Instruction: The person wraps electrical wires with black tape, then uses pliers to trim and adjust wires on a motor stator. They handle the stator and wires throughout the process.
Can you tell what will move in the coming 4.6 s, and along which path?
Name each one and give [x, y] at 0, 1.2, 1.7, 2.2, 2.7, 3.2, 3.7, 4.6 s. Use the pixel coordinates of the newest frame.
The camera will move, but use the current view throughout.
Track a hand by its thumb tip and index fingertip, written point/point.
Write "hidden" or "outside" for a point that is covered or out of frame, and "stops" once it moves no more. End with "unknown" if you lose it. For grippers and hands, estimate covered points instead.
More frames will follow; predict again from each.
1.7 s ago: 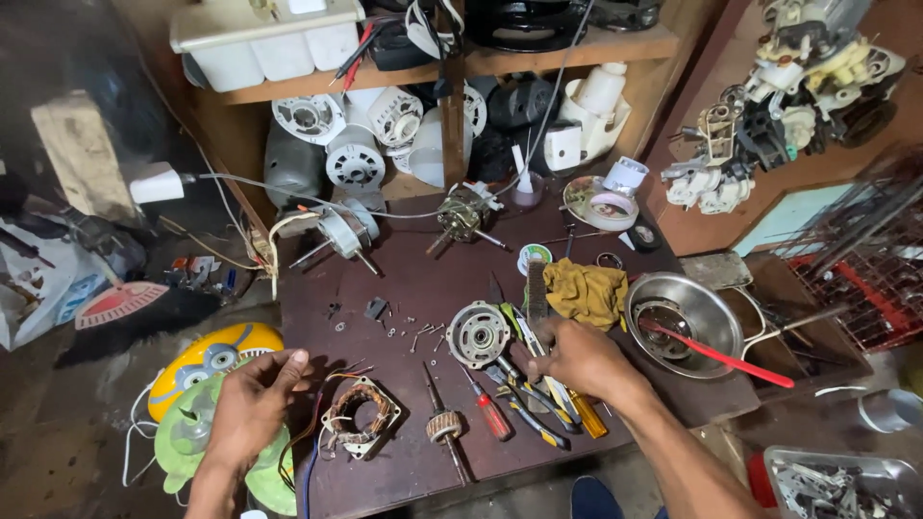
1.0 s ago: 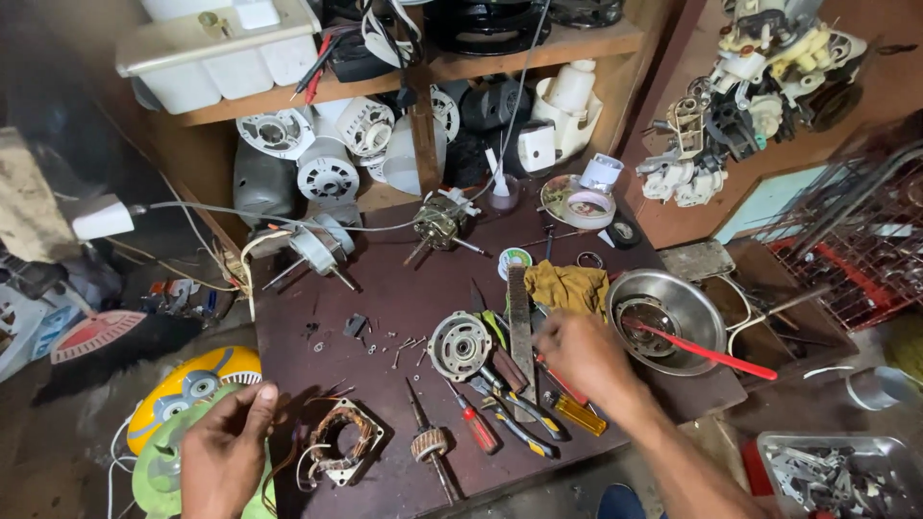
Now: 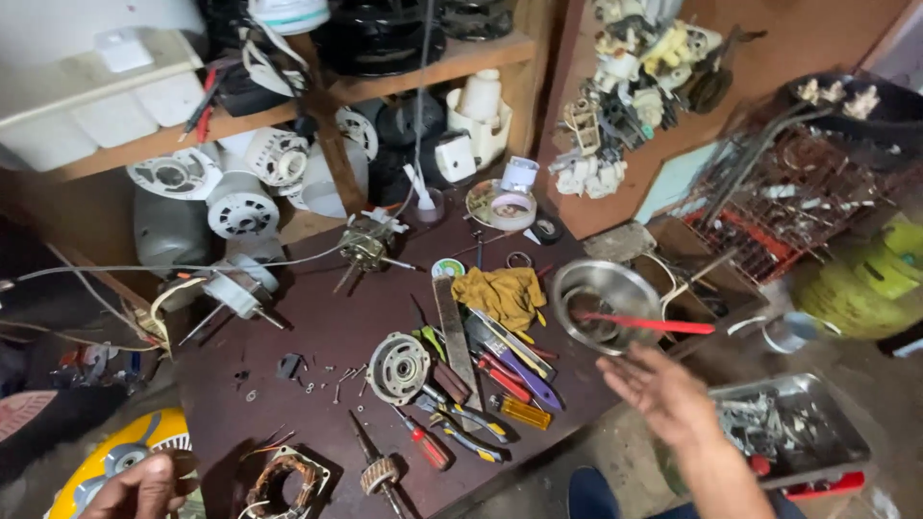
yellow cloth rag: [500, 296] [466, 207] [443, 488] [443, 501] [435, 503] [437, 474] [486, 334] [486, 334]
black-handled scissors: hidden hidden hidden hidden hidden [508, 273] [504, 307] [403, 510]
left hand: [162, 459]/[173, 457] [443, 221]/[439, 211] [412, 493]/[428, 492] outside outside/[421, 517] [403, 495]/[403, 464] [434, 374]/[395, 324] outside
right hand: [639, 357]/[632, 347] [631, 365]/[623, 364] [602, 386]/[616, 421] [536, 282]/[520, 282] [538, 297]/[534, 304] [551, 287]/[514, 282] [556, 331]/[550, 311] outside/[412, 493]

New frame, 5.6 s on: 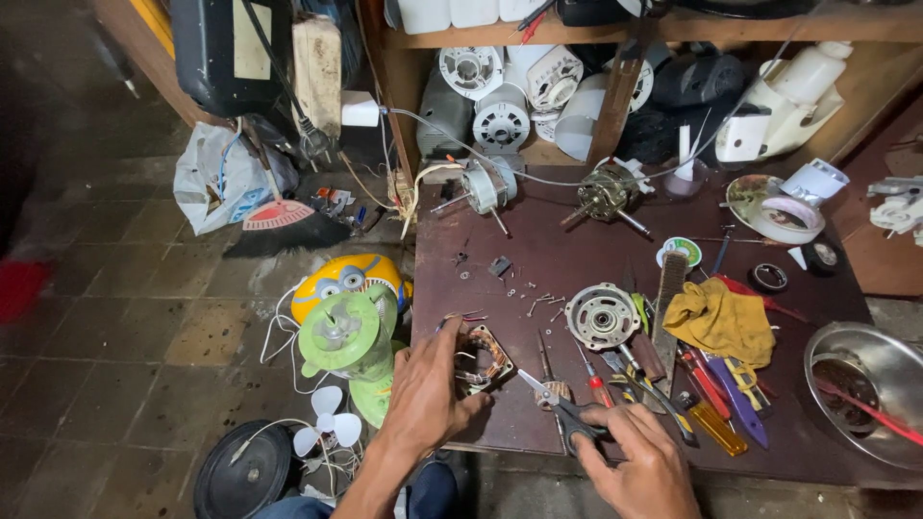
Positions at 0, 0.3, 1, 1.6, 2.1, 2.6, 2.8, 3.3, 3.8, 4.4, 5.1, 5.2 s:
copper-wound motor stator with wires: [480, 360] [484, 361] [496, 355] [492, 359] [488, 357] [493, 361] [491, 363] [490, 363] [501, 370] [520, 377] [508, 372] [506, 371]
left hand: [481, 403]/[460, 320] [499, 391]/[472, 334] [519, 383]/[470, 371] [517, 397]/[491, 355] [514, 386]/[502, 353] [522, 392]/[510, 360] [519, 394]/[508, 361] [521, 394]/[506, 361] [527, 403]/[517, 367] [537, 409]/[526, 372] [533, 406]/[523, 376] [531, 404]/[523, 372]
right hand: [582, 437]/[583, 420] [581, 435]/[585, 419] [574, 446]/[582, 426] [570, 447]/[581, 429] [569, 449]/[578, 430] [558, 452]/[569, 432] [559, 438]/[571, 433] [565, 444]/[578, 460] [561, 458]/[588, 453] [576, 466]/[610, 474] [588, 468]/[611, 456] [590, 466]/[613, 456]

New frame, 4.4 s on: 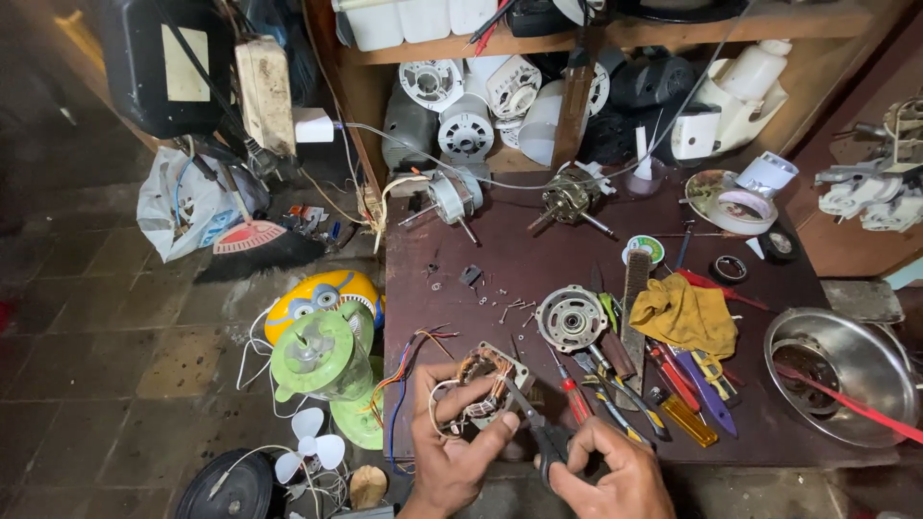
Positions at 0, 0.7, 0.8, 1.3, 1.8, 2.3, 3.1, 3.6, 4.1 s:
left hand: [509, 416]/[496, 380] [505, 413]/[493, 384] [503, 412]/[493, 380] [501, 416]/[494, 382] [507, 423]/[497, 384] [507, 419]/[490, 383] [512, 414]/[505, 373] [510, 424]/[513, 389] [517, 419]/[515, 392]
right hand: [555, 470]/[587, 475] [568, 470]/[589, 456] [569, 469]/[590, 457] [565, 465]/[587, 453] [574, 473]/[590, 454] [575, 470]/[594, 454] [564, 467]/[589, 454] [574, 464]/[595, 449] [573, 472]/[594, 452]

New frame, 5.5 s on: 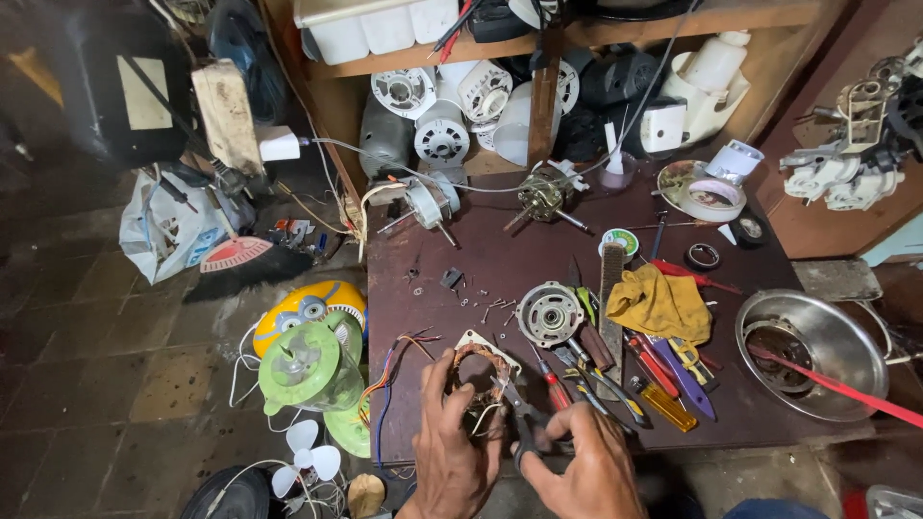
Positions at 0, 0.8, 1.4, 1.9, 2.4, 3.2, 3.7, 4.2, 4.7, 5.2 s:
black-handled scissors: [525, 420] [542, 409] [534, 422] [544, 426] [541, 412] [539, 425] [528, 427] [523, 440] [543, 426] [553, 431]
copper-wound motor stator with wires: [480, 372] [474, 373] [462, 369] [471, 376] [466, 381] [465, 381] [461, 380] [440, 381] [464, 386] [465, 391]
left hand: [496, 410]/[468, 389] [490, 416]/[446, 390] [483, 413]/[468, 375] [492, 413]/[477, 383] [486, 414]/[471, 372] [497, 423]/[483, 389] [488, 415]/[474, 381] [473, 406]/[445, 382] [497, 432]/[482, 397] [478, 426]/[479, 405]
right hand: [536, 455]/[557, 439] [533, 446]/[576, 420] [554, 463]/[565, 437] [555, 468]/[569, 442] [570, 435]/[569, 456] [553, 474]/[571, 452] [556, 459]/[564, 476] [517, 490]/[556, 471] [566, 465]/[580, 459] [583, 459]/[603, 464]

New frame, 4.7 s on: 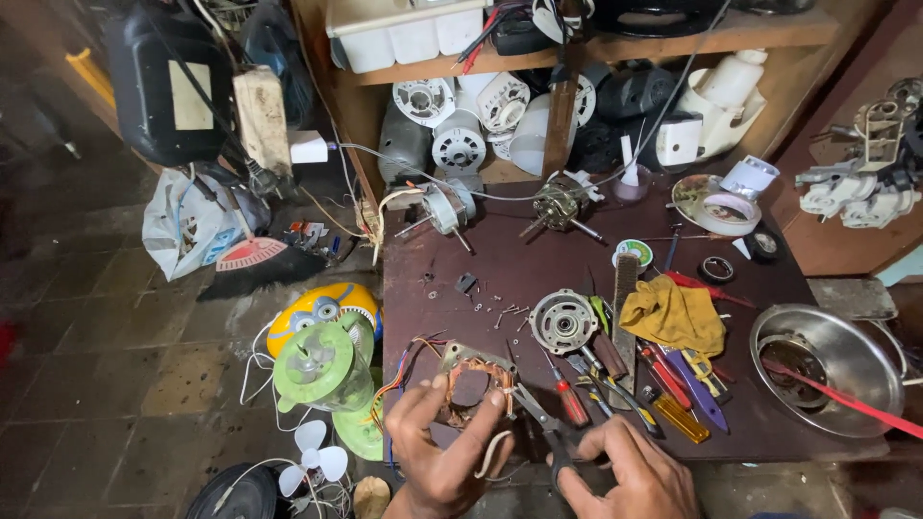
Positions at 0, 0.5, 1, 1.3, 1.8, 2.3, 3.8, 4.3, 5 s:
black-handled scissors: [552, 430] [563, 435] [577, 452] [584, 463] [585, 488] [570, 489] [549, 474] [547, 474] [560, 474]
copper-wound motor stator with wires: [477, 385] [480, 388] [489, 411] [502, 425] [507, 456] [495, 454] [466, 430] [471, 425] [475, 431]
left hand: [509, 431]/[496, 396] [493, 423]/[494, 402] [501, 454]/[507, 420] [512, 464]/[521, 436] [507, 501]/[528, 487] [490, 496]/[519, 472] [461, 468]/[496, 443] [470, 473]/[495, 438] [471, 472]/[498, 439]
right hand: [574, 469]/[589, 463] [592, 463]/[612, 468] [615, 477]/[623, 459] [629, 494]/[629, 467] [629, 496]/[620, 481] [609, 512]/[621, 487] [567, 499]/[588, 494] [555, 511]/[581, 486] [592, 505]/[599, 482]

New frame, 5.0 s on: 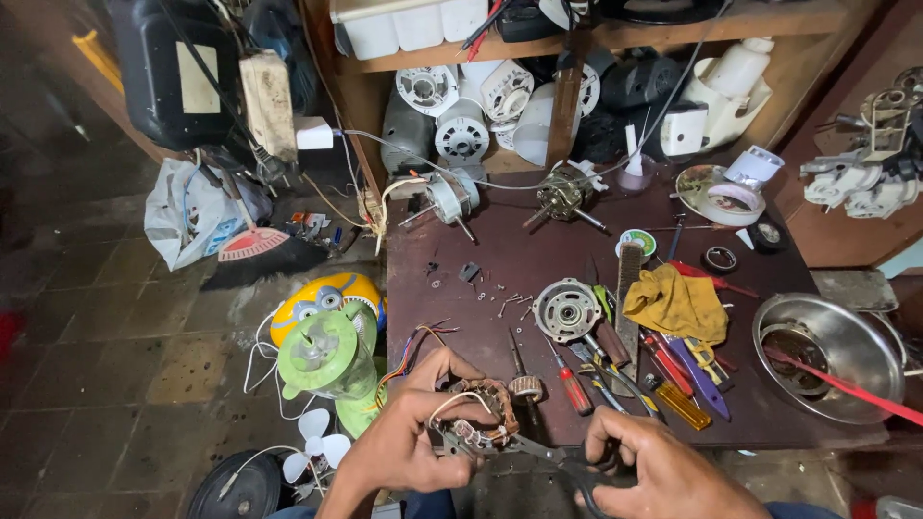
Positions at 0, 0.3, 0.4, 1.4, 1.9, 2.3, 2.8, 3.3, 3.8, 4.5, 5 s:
black-handled scissors: [562, 458] [564, 472] [565, 472] [558, 460] [553, 446] [558, 441] [559, 438] [561, 424] [565, 467] [566, 473] [558, 495]
copper-wound motor stator with wires: [480, 414] [487, 427] [489, 428] [481, 405] [484, 379] [489, 377] [489, 378] [484, 375] [485, 416] [498, 431] [493, 444]
left hand: [477, 453]/[503, 422] [478, 466]/[510, 437] [479, 468]/[512, 444] [477, 447]/[499, 419] [494, 441]/[508, 385] [506, 436]/[510, 387] [504, 425]/[502, 392] [501, 413]/[493, 368] [489, 460]/[507, 417] [491, 472]/[517, 444] [495, 481]/[517, 456]
right hand: [594, 488]/[601, 466] [604, 501]/[608, 467] [602, 502]/[606, 467] [579, 491]/[600, 476] [572, 488]/[596, 473] [588, 479]/[603, 467] [580, 483]/[602, 455] [584, 458]/[607, 461] [590, 510]/[610, 476] [590, 499]/[616, 477] outside/[598, 496]

